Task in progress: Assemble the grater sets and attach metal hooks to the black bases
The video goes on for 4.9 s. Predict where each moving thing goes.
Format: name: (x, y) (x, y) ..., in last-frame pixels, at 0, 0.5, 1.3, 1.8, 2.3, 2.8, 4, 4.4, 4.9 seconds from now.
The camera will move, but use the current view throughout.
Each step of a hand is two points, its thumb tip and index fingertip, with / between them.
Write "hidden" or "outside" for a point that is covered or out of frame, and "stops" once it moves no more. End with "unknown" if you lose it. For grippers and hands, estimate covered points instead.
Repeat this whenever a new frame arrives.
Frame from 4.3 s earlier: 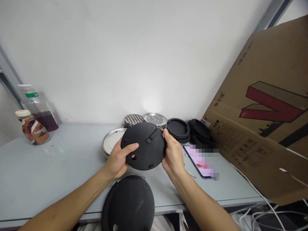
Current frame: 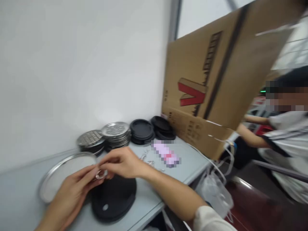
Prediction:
black round base: (115, 194) (115, 194) (115, 194) (115, 194) (115, 194) (115, 194) (96, 170) (77, 175) (86, 179)
small metal hook: (100, 175) (96, 169) (93, 168) (93, 168) (93, 168) (121, 139) (123, 157) (102, 158) (104, 154)
left hand: (102, 168)/(104, 167) (93, 171)/(95, 167) (91, 171)/(93, 167) (91, 172)/(90, 173) (89, 173)/(92, 172) (79, 172)/(83, 169) (92, 165)/(92, 151) (54, 162)/(61, 152) (69, 169)/(75, 153)
right hand: (98, 170)/(95, 168) (99, 170)/(93, 168) (97, 170)/(93, 167) (97, 168)/(94, 163) (100, 168)/(92, 165) (122, 141)/(122, 139) (110, 165)/(107, 148) (106, 161)/(102, 158) (110, 157)/(103, 154)

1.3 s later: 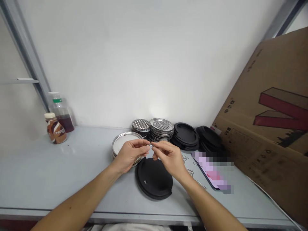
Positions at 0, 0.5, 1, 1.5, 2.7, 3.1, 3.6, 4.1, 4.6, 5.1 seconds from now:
black round base: (154, 176) (154, 176) (154, 176) (154, 176) (152, 148) (135, 145) (141, 151) (145, 148) (152, 149) (156, 153)
small metal hook: (151, 146) (151, 146) (150, 145) (173, 133) (179, 148) (156, 141) (159, 138) (162, 132) (167, 131) (169, 132)
left hand: (150, 147)/(150, 145) (150, 148)/(148, 148) (147, 148)/(149, 148) (142, 144)/(145, 143) (157, 143)/(154, 132) (133, 129)/(132, 124) (140, 138)/(140, 129) (144, 138)/(142, 130) (145, 142)/(141, 132) (148, 146)/(145, 138)
right hand: (154, 148)/(150, 144) (153, 147)/(150, 142) (155, 148)/(149, 143) (175, 135)/(173, 133) (168, 149)/(166, 135) (159, 145)/(156, 141) (164, 143)/(159, 138) (166, 134)/(161, 131) (170, 133)/(164, 130) (174, 131)/(168, 130)

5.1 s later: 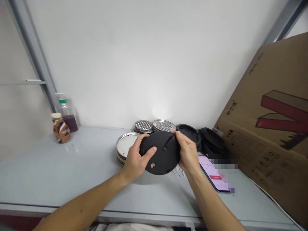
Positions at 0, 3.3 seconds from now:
left hand: (153, 146)/(150, 138) (151, 196)/(159, 191)
right hand: (178, 131)/(172, 131) (174, 136)/(171, 140)

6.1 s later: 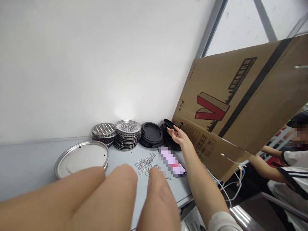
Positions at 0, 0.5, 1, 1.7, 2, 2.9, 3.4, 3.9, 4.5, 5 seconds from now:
small metal hook: hidden hidden (125, 139) (124, 157) (119, 158) (117, 157) (115, 158) (115, 157) (115, 156) (116, 158)
right hand: (173, 124)/(171, 128) (159, 132)/(157, 130) (127, 141)/(123, 138) (117, 161)/(115, 162) (117, 164)/(114, 153) (124, 160)/(117, 160) (121, 160)/(113, 155) (119, 159)/(112, 157) (116, 158)/(113, 156) (117, 160)/(116, 165)

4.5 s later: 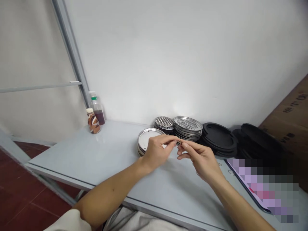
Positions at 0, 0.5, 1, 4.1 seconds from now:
left hand: (174, 142)/(179, 140) (178, 148)/(184, 144) (181, 151)/(182, 145) (138, 128)/(135, 126)
right hand: (181, 144)/(176, 142) (181, 146)/(179, 151) (182, 147)/(178, 148) unknown

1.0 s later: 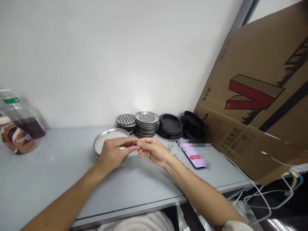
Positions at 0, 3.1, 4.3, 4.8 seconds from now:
left hand: (138, 147)/(138, 141) (97, 133)/(94, 131) unknown

